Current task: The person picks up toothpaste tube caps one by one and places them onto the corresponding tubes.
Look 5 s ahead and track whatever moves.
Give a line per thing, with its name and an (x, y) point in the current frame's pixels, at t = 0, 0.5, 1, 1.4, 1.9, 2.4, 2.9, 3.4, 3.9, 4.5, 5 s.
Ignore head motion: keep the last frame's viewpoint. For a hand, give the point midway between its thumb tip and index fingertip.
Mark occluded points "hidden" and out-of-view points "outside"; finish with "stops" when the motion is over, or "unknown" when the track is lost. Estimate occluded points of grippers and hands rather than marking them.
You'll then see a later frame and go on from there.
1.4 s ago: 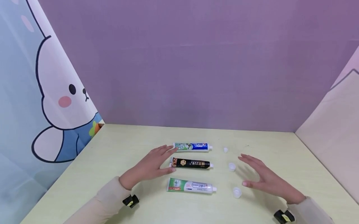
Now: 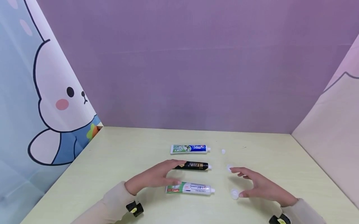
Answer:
green and white toothpaste tube: (190, 189) (190, 189) (190, 189) (190, 189) (190, 189) (190, 189) (190, 189) (189, 189) (186, 184) (187, 176) (185, 173)
white cap of the green tube: (235, 194) (235, 194) (235, 194) (235, 194) (235, 194) (235, 194) (237, 193) (229, 183) (227, 180) (234, 180) (231, 174)
left hand: (182, 172) (183, 174) (184, 177) (184, 177) (186, 181) (187, 184) (186, 191) (183, 192) (181, 189) (183, 180) (183, 177)
right hand: (235, 182) (232, 186) (230, 189) (230, 191) (232, 193) (233, 195) (236, 196) (229, 188) (227, 184) (233, 184) (230, 179)

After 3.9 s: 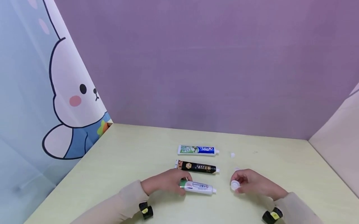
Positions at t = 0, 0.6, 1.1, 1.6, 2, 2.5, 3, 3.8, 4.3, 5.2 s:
green and white toothpaste tube: (192, 187) (193, 178) (192, 175) (192, 174) (193, 172) (196, 172) (199, 172) (203, 173) stops
white cap of the green tube: (235, 185) (242, 186) (239, 180) (240, 177) (236, 179) (237, 178) (244, 178) (241, 177) (239, 177) (231, 175)
left hand: (187, 191) (189, 182) (189, 179) (189, 178) (190, 176) (194, 176) (198, 176) (200, 177) stops
right hand: (234, 189) (242, 190) (239, 185) (238, 182) (235, 182) (236, 180) (243, 182) (241, 182) (238, 182) (229, 179)

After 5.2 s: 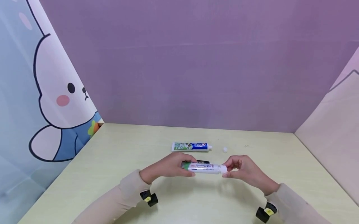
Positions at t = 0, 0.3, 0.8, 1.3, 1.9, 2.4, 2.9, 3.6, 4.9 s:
right hand: (223, 173) (222, 172) (221, 170) (219, 170) (220, 168) (222, 161) (219, 167) stops

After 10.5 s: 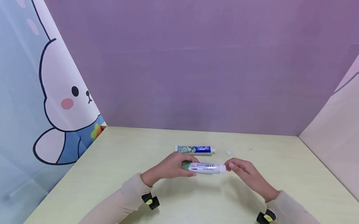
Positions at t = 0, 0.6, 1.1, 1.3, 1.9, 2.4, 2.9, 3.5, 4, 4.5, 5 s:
green and white toothpaste tube: (197, 167) (200, 169) (200, 169) (199, 169) (196, 171) (197, 176) (196, 181) stops
white cap of the green tube: (223, 169) (226, 171) (225, 171) (225, 170) (222, 172) (222, 178) (220, 185) stops
left hand: (197, 172) (200, 172) (199, 173) (199, 173) (194, 174) (192, 179) (191, 183) (193, 184) (192, 185) (192, 186) (194, 182)
right hand: (226, 168) (225, 173) (224, 174) (224, 173) (222, 174) (229, 166) (232, 164) (234, 163) (233, 164) (233, 165) (232, 167)

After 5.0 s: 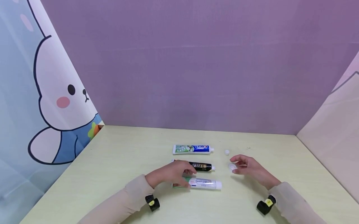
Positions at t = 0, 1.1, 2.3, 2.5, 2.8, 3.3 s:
left hand: (192, 181) (190, 167) (187, 170) stops

